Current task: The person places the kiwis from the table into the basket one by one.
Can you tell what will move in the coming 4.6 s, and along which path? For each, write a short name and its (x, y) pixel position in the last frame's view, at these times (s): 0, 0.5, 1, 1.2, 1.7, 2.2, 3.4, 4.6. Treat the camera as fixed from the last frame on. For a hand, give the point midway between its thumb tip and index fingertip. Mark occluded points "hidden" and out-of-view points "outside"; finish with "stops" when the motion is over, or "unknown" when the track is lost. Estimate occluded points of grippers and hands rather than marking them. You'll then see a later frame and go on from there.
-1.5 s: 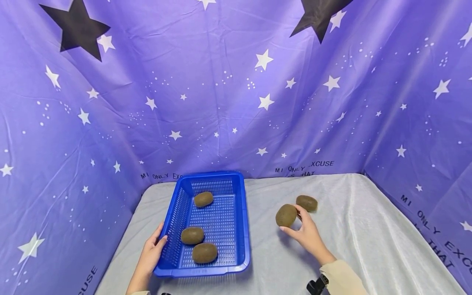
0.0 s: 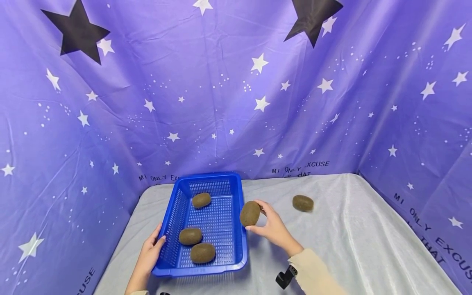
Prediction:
brown kiwi: (250, 214) (243, 216) (237, 218) (235, 218) (233, 225) (214, 233) stops
right hand: (253, 215) (245, 217) (240, 218) (237, 219) (236, 221) (244, 218) (296, 204) (308, 202)

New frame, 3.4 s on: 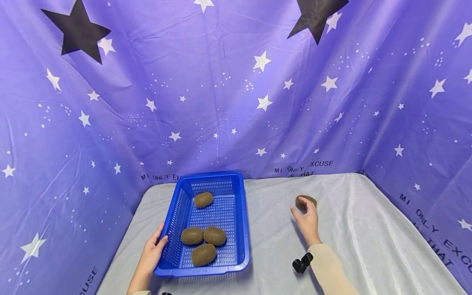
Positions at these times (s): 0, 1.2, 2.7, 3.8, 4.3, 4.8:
brown kiwi: (306, 202) (306, 202) (306, 202) (291, 201) (275, 203) (260, 205)
right hand: (299, 204) (311, 202) (311, 202) (295, 202) (279, 203) (263, 206)

